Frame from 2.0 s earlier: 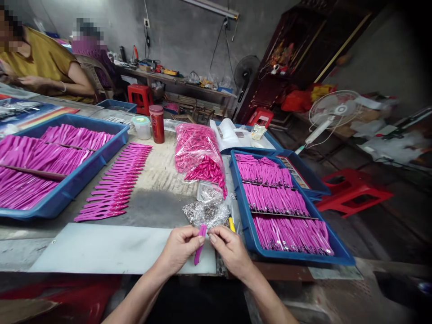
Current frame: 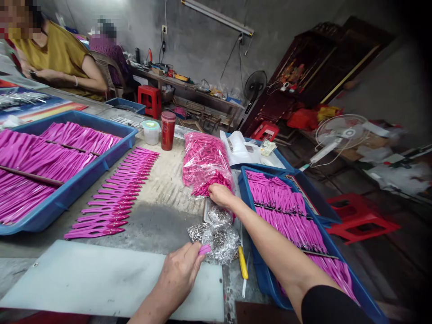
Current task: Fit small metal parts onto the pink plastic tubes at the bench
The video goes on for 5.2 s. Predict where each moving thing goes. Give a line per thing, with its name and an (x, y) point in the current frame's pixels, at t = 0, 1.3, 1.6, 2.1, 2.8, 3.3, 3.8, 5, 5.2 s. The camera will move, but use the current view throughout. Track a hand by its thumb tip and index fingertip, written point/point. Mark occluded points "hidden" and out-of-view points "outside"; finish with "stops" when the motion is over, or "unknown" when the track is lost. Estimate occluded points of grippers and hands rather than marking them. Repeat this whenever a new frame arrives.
pink plastic tube: (204, 250) (215, 271) (216, 275) (217, 275) (217, 280) stops
small dark pink plastic cap: hidden (228, 263) (229, 268) (228, 268) (224, 275) (222, 278) (225, 281) (224, 277) (224, 277)
left hand: (201, 254)/(203, 254) (211, 279)/(211, 271) (213, 282)/(212, 274) (213, 281)/(212, 274) (215, 285)/(215, 279) (215, 289)/(216, 275) (213, 289)/(214, 280) (214, 286)/(213, 281) (214, 285)/(213, 278)
right hand: (211, 193)/(210, 194) (233, 254)/(231, 252) (235, 259)/(232, 258) (235, 263)/(232, 263) (230, 269)/(228, 268) (228, 276)/(225, 269) (223, 286)/(216, 281) (223, 284)/(218, 274) (222, 283)/(218, 274)

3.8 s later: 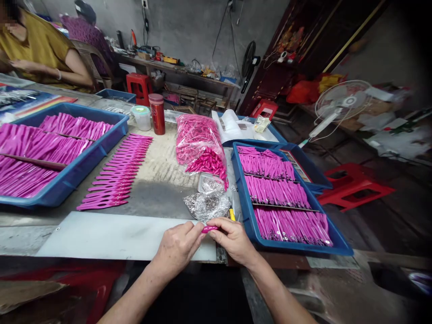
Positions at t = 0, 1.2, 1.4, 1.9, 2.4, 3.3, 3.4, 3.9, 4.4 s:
small dark pink plastic cap: (211, 229) (212, 227) (212, 227) (208, 224) (205, 223) stops
left hand: (201, 234)/(203, 230) (203, 233)/(203, 231) (202, 232)/(203, 229) (198, 229)/(199, 225) (196, 228)/(196, 225) stops
right hand: (209, 231)/(204, 229) (210, 231)/(207, 226) (210, 231)/(206, 226) (217, 216)/(213, 211) (214, 203)/(210, 206) (213, 205)/(210, 206) (213, 204)/(211, 206) (213, 205)/(210, 205) (213, 202)/(211, 206)

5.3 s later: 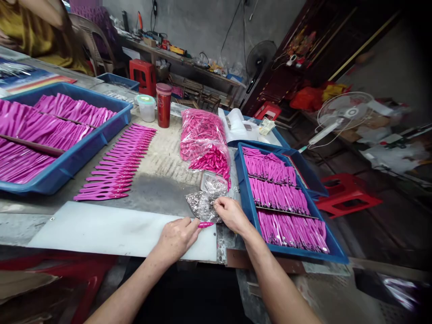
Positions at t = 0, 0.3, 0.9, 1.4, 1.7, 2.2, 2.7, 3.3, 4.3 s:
right hand: (216, 204)/(218, 211) (218, 215)/(222, 222) (214, 228)/(216, 238) (216, 229)/(213, 236) (217, 227)/(216, 235) (208, 224)/(209, 232) (207, 222)/(210, 229) (214, 231)/(212, 237) (208, 226)/(207, 235)

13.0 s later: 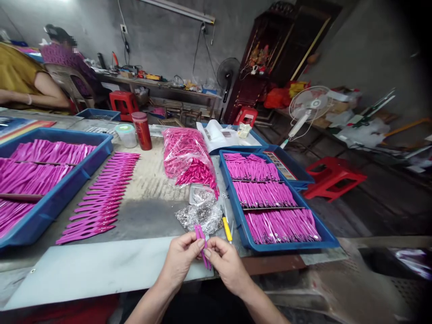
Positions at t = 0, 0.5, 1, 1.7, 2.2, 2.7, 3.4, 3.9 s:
right hand: (204, 249)/(204, 255) (203, 249)/(204, 256) (203, 250)/(204, 257) (203, 250)/(204, 258) (203, 250)/(203, 259) (203, 250)/(202, 260) (198, 242)/(202, 249) (200, 241)/(204, 250)

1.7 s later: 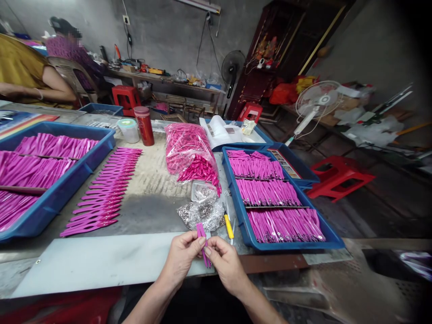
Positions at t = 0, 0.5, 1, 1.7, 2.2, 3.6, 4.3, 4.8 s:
pink plastic tube: (203, 245) (203, 246) (203, 245) (200, 238) (197, 239) (189, 221) (188, 219) (191, 223)
left hand: (209, 239)/(207, 244) (209, 240)/(207, 244) (208, 241)/(206, 248) (205, 231)/(202, 239) (202, 234)/(199, 243) (187, 223)/(189, 221) (186, 221)/(189, 221) (189, 227)/(191, 222)
right hand: (205, 247)/(205, 255) (204, 247)/(204, 255) (204, 247)/(204, 257) (200, 238)/(203, 246) (202, 238)/(205, 247) (191, 182)/(190, 183) (186, 179)/(186, 180) (204, 207)/(199, 207)

